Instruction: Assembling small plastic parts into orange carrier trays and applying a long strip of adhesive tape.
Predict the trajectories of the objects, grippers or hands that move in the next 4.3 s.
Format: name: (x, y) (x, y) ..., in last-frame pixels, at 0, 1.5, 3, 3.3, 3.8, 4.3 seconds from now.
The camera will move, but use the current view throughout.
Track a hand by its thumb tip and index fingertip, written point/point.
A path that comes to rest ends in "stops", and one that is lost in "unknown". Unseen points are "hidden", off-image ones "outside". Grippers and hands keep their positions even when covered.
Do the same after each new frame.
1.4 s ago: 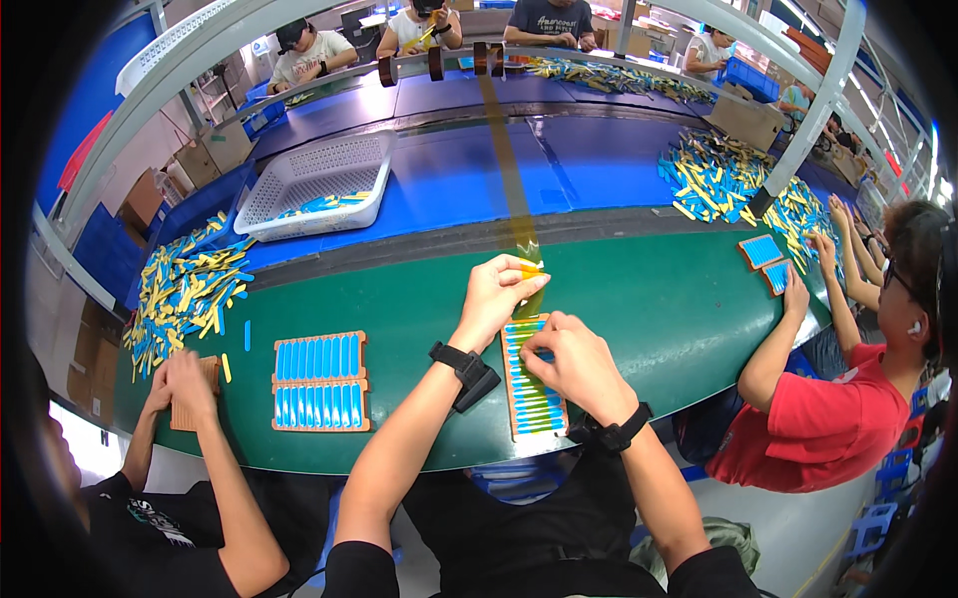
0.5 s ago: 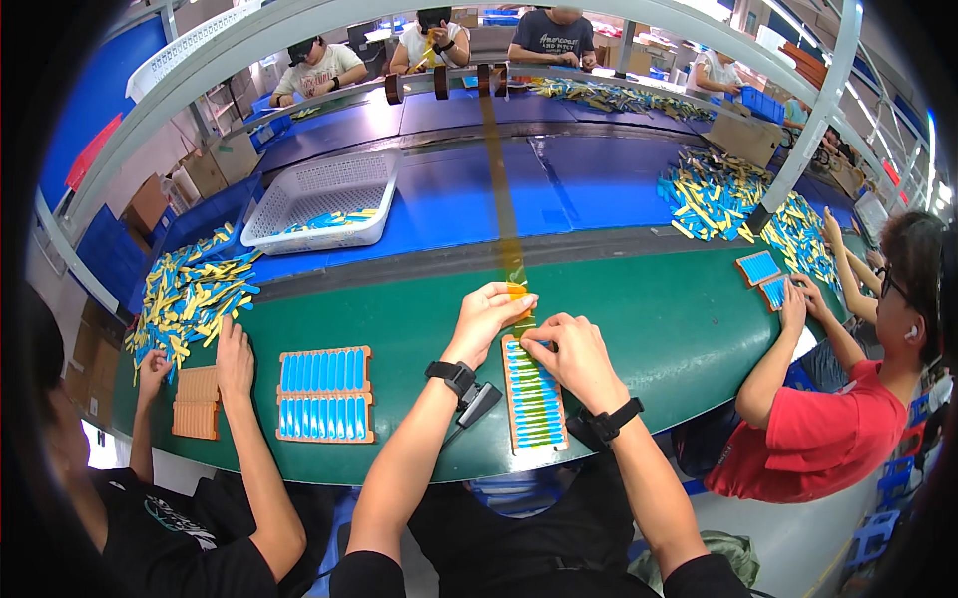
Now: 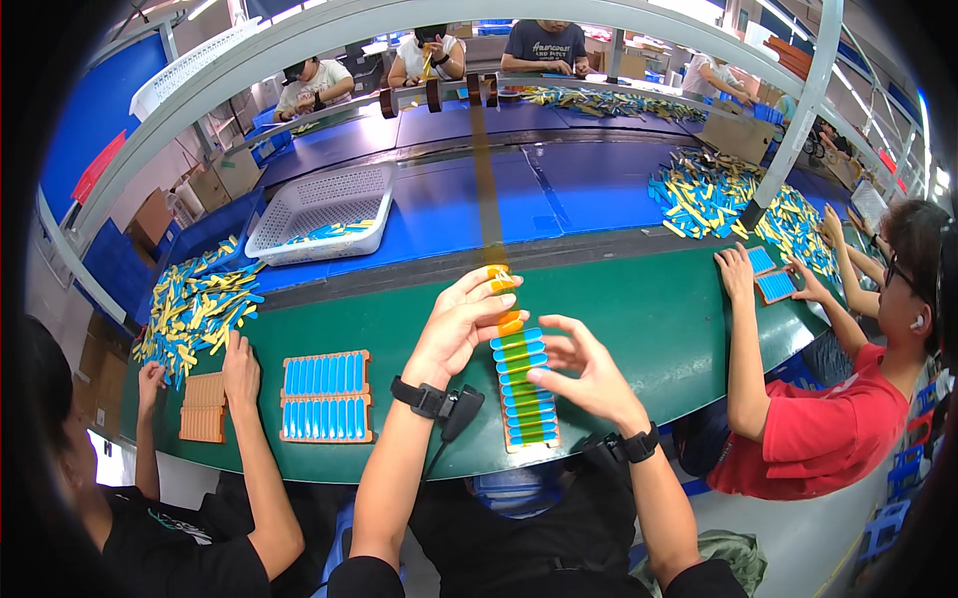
amber tape strip with blue plastic pieces: (516, 356) (480, 363) (451, 497) (455, 496) (493, 484) (509, 478)
orange carrier tray: (528, 407) (508, 347) (764, 314) stops
orange carrier tray: (326, 420) (326, 420) (323, 420) (319, 425) (489, 400) (523, 386)
left hand: (508, 298)/(504, 270) (450, 336)/(478, 335) (460, 492)/(472, 482) (461, 480)/(479, 471) (496, 475)/(514, 469) (514, 469)/(524, 461)
right hand: (539, 366)/(534, 342) (503, 378)/(515, 338) (374, 461)/(364, 386) (364, 448)/(362, 389) (521, 445)/(551, 405) (562, 424)/(572, 410)

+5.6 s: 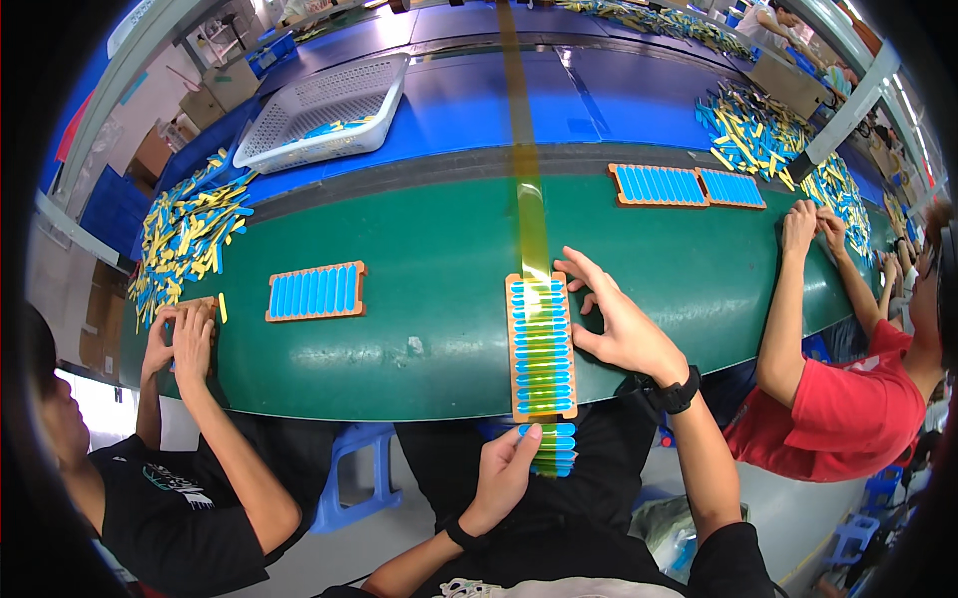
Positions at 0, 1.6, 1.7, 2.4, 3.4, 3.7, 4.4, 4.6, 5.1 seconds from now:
amber tape strip with blue plastic pieces: (548, 437) (541, 419) (541, 419) (537, 386) (539, 371) (550, 359) (532, 322) (536, 320) (511, 291)
orange carrier tray: (540, 345) (535, 361) (530, 354) (530, 354) (530, 354) (530, 354) (455, 264) (404, 218) (387, 218)
left hand: (537, 432)/(558, 430) (531, 439)/(549, 449) (532, 439)/(550, 449) (531, 431)/(546, 452) (542, 410)/(561, 420) (552, 404)/(566, 402) (499, 334)/(535, 331) (517, 326)/(545, 305) (483, 219)/(510, 220)
right hand: (571, 333)/(569, 254) (577, 330)/(570, 269) (579, 330)/(574, 269) (559, 428)/(529, 393) (527, 272)/(519, 237) (587, 289)/(586, 260) (479, 321)/(469, 259) (401, 253)/(414, 203) (647, 221)/(638, 157)

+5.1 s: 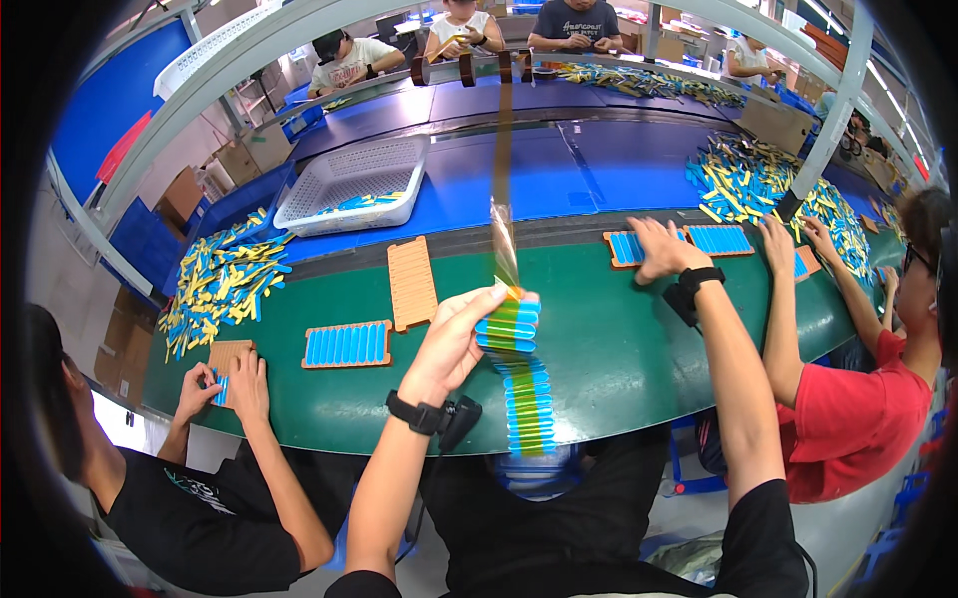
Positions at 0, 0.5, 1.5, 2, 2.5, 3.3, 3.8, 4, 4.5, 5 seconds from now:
amber tape strip with blue plastic pieces: (516, 344) (531, 414) (552, 479) (550, 472) (542, 448) (540, 419) (538, 413) (541, 412) (537, 398) (516, 381)
orange carrier tray: (641, 248) (597, 323) (536, 393) (535, 392) (531, 381) (531, 381) (531, 381) (531, 381) (531, 381) (550, 347)
left hand: (492, 285)/(516, 285) (523, 385)/(533, 385) (537, 479)/(547, 479) (531, 472)/(546, 484) (528, 470)/(543, 488) (537, 463)/(547, 486) (536, 451)/(554, 463) (538, 450)/(556, 458) (522, 422)/(539, 429) (498, 435)/(506, 406)
right hand: (642, 279)/(632, 221) (583, 340)/(593, 280) (565, 358)/(558, 313) (571, 360)/(563, 314) (573, 376)/(565, 328) (565, 463)/(534, 423) (545, 372)/(525, 336) (537, 335)/(521, 304) (578, 336)/(574, 319) (528, 411)/(519, 372)

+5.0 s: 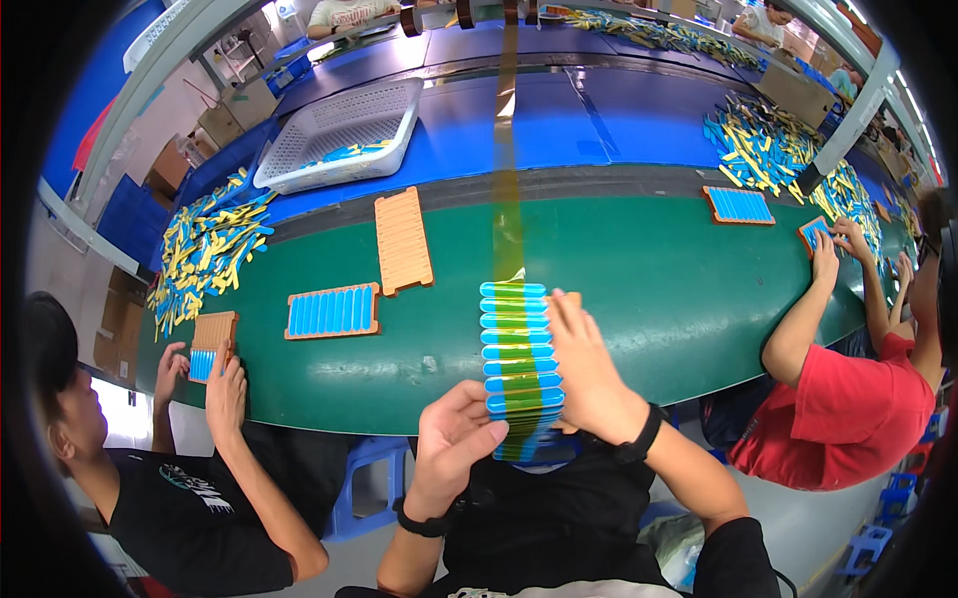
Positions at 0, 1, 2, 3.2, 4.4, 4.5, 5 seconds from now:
amber tape strip with blue plastic pieces: (519, 359) (510, 309) (505, 344) (540, 428) (543, 445) (543, 446) (552, 440)
orange carrier tray: (560, 321) (379, 265) (337, 199) hidden hidden hidden hidden
orange carrier tray: (332, 311) (332, 311) (416, 299) (551, 313) (543, 343) (542, 346) (541, 351)
left hand: (499, 421)/(508, 387) (515, 271)/(539, 268) (488, 256)/(511, 262) (540, 418)/(545, 418) (532, 439)/(547, 434) (534, 437)/(549, 432) (539, 433)/(553, 429)
right hand: (531, 385)/(522, 341) (405, 350)/(391, 311) (500, 336)/(488, 302) (552, 393)/(591, 312) (544, 420)/(584, 354) (550, 425)/(584, 355) (589, 398)/(588, 335)

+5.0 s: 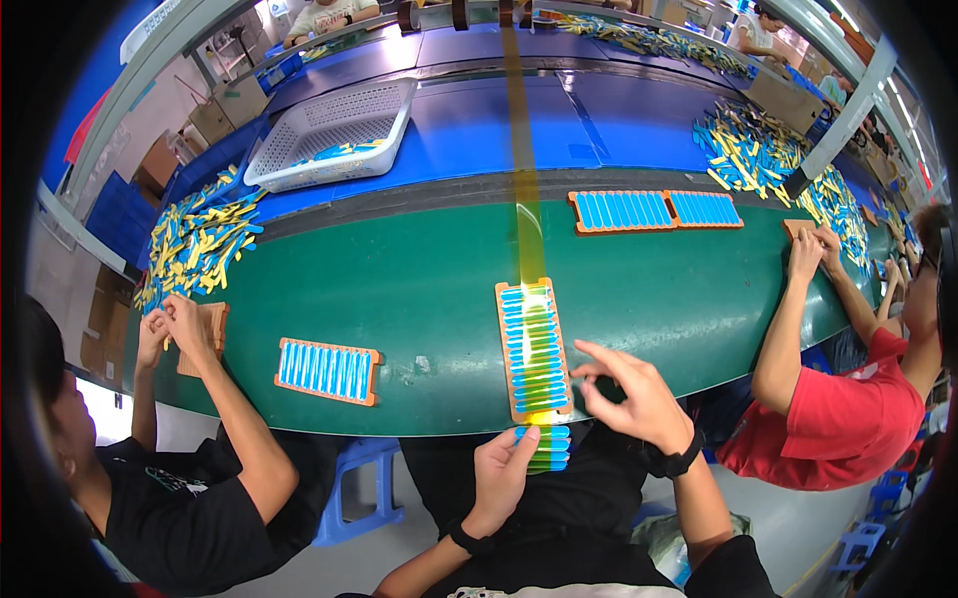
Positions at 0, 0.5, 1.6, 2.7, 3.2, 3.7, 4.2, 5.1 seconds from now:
amber tape strip with blue plastic pieces: (545, 440) (541, 438) (540, 388) (536, 372) (533, 374) (536, 365) (529, 360) (515, 345)
orange carrier tray: (534, 350) (534, 350) (535, 355) (530, 352) (530, 352) (530, 352) (460, 299) (401, 262)
orange carrier tray: (621, 211) (621, 211) (621, 211) (621, 211) (621, 211) (621, 211) (621, 211) (592, 243)
left hand: (532, 432)/(546, 428) (530, 430)/(544, 426) (533, 423)/(547, 424) (533, 422)/(549, 429) (537, 420)/(552, 421) (533, 405)/(549, 398) (526, 442)/(526, 411) (519, 264)/(533, 265)
right hand: (582, 397)/(581, 334) (560, 313)/(553, 246) (568, 341)/(565, 276) (559, 417)/(533, 385) (537, 295)/(524, 267) (580, 315)/(576, 290) (481, 350)/(474, 303) (610, 274)/(615, 204)

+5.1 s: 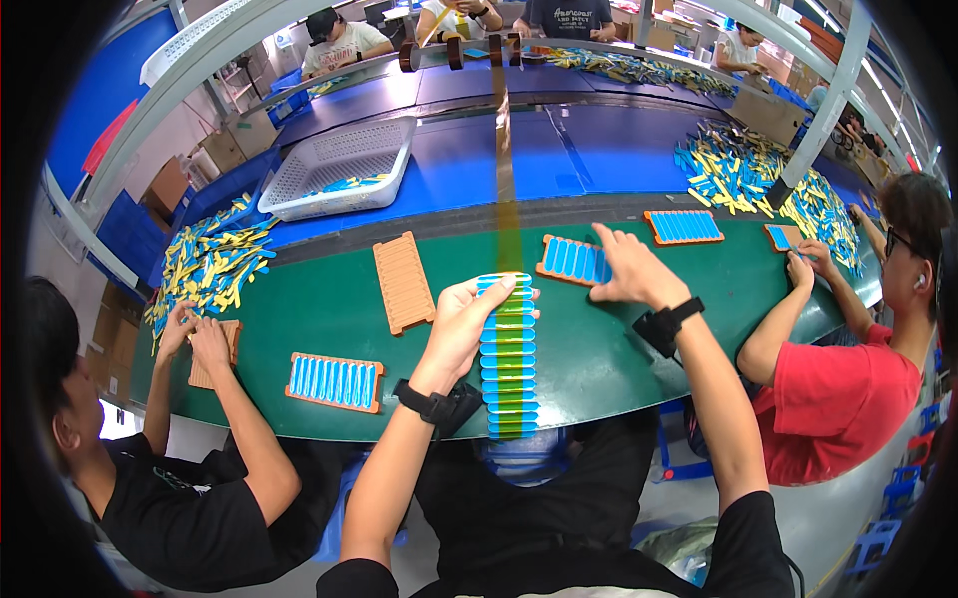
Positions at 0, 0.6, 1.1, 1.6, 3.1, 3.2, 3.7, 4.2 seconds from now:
amber tape strip with blue plastic pieces: (509, 354) (546, 432) (538, 443) (545, 442) (546, 447) (546, 447) (543, 407) (541, 393)
orange carrier tray: (579, 262) (558, 324) (547, 347) (537, 360) stops
left hand: (511, 281)/(525, 282) (557, 421)/(559, 419) (531, 432)/(544, 432) (535, 436)/(551, 438) stops
right hand: (600, 292)/(602, 226) (596, 299)/(585, 254) (569, 329)/(559, 270) (562, 362)/(561, 280) (562, 359)/(557, 284) (563, 360)/(558, 285) (565, 362)/(559, 285) (570, 366)/(557, 323)

